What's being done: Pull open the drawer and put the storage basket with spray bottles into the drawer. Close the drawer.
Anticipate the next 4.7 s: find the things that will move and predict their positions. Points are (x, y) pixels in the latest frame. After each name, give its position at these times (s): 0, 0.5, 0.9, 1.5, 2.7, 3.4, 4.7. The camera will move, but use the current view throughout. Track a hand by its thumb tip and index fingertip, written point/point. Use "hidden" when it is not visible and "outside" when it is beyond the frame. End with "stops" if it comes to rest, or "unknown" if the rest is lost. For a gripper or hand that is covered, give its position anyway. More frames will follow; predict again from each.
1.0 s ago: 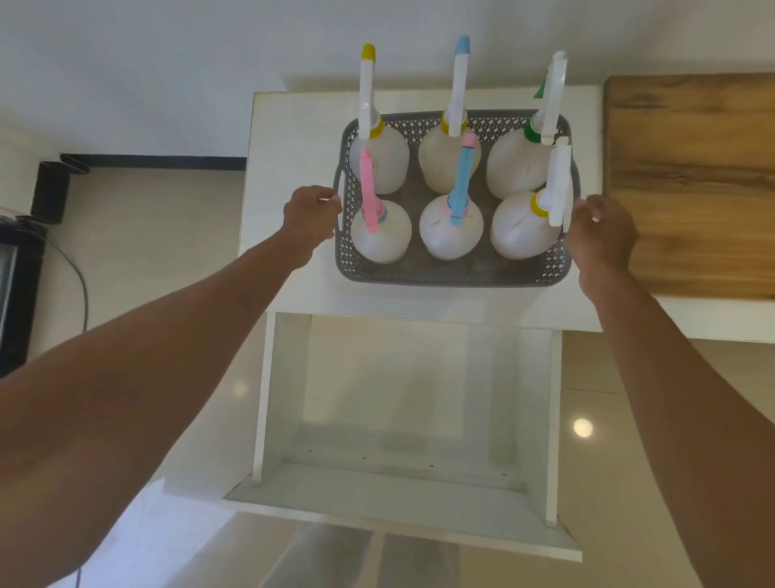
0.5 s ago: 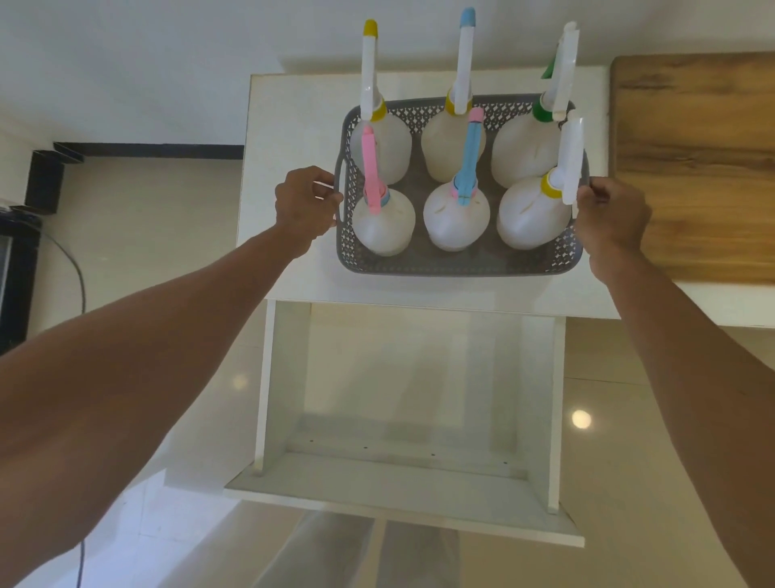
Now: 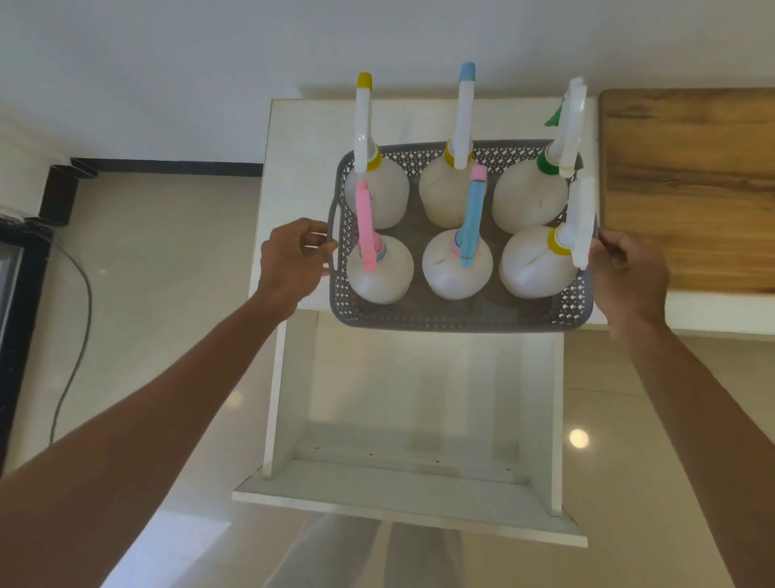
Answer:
gray basket with spray bottles: (461, 238) (428, 342) (410, 420) (408, 421) (410, 396) (399, 410) (399, 410)
white drawer: (414, 433) (414, 433) (414, 433) (414, 433) (414, 433) (414, 433) (411, 400)
left hand: (330, 245)/(328, 233) (280, 342)/(282, 323) (279, 410)/(283, 394) (309, 419)/(309, 411) (330, 401)/(332, 394) (331, 493)/(334, 465) (360, 493)/(361, 444)
right hand: (595, 243)/(591, 233) (580, 353)/(582, 331) (545, 445)/(549, 421) (509, 440)/(509, 426) (484, 410)/(487, 403) (461, 507)/(469, 484) (429, 508)/(445, 457)

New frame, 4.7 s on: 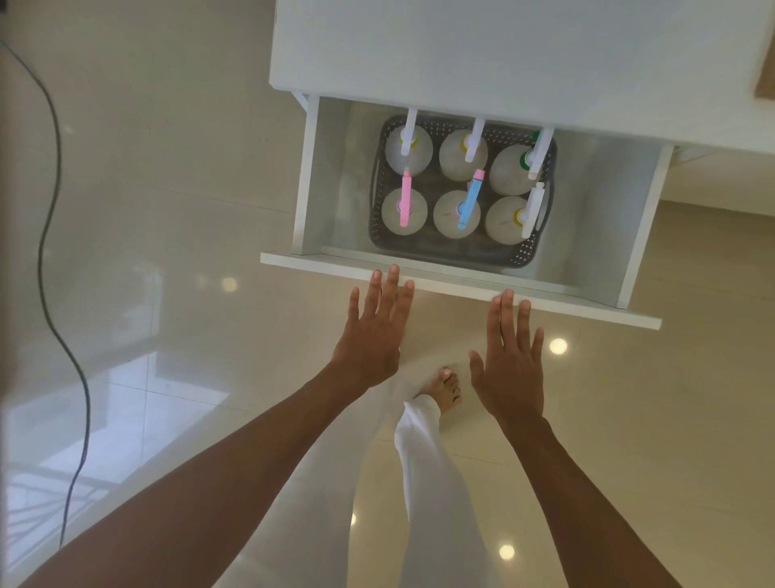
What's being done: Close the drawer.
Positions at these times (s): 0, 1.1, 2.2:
white drawer: (470, 236) (527, 47) hidden
left hand: (400, 333)/(406, 281) (436, 218)/(428, 150) (457, 189)/(459, 118)
right hand: (475, 353)/(501, 303) (505, 221)/(536, 164) (516, 200)/(544, 145)

